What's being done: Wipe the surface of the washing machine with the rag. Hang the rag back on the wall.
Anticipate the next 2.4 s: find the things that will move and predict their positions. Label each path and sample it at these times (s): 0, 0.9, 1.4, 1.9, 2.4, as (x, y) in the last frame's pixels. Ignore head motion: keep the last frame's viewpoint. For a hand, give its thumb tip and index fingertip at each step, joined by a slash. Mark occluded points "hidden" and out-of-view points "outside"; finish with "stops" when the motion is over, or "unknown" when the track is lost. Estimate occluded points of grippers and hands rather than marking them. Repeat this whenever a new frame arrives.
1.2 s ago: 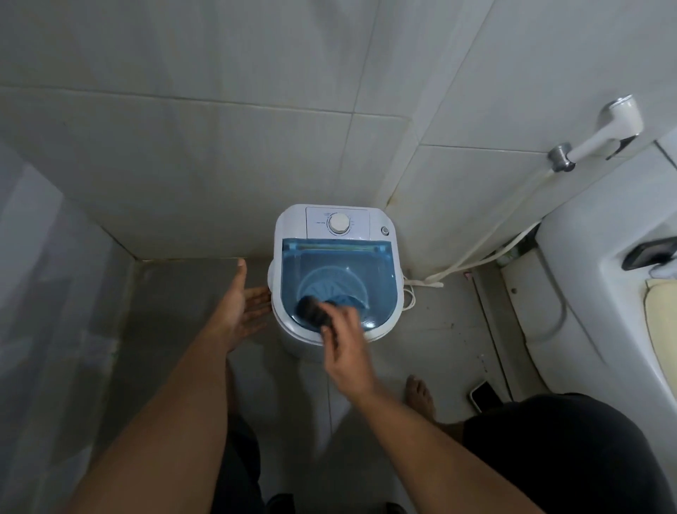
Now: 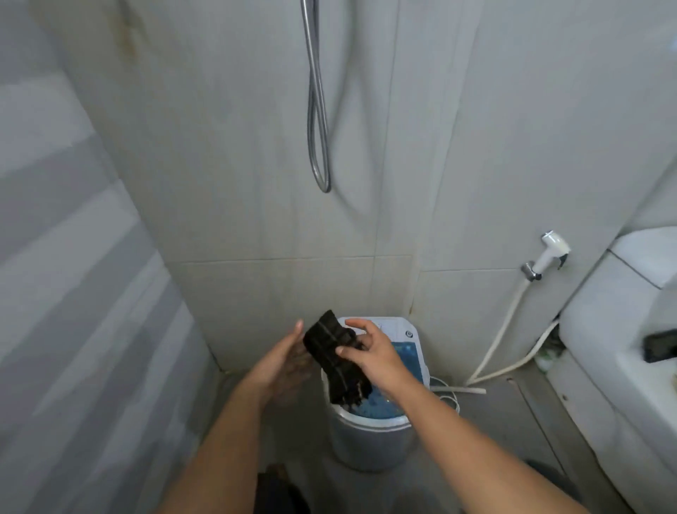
dark plaid rag: (337, 358) (240, 159) (163, 100) (142, 69) (156, 96)
left hand: (304, 328)/(320, 340) (172, 73)/(199, 55) (92, 41)/(92, 29) (77, 13)/(94, 1) (123, 60)/(141, 51)
right hand: (336, 354)/(344, 328) (221, 92)/(262, 118) (137, 34)/(143, 41) outside (148, 51)/(146, 43)

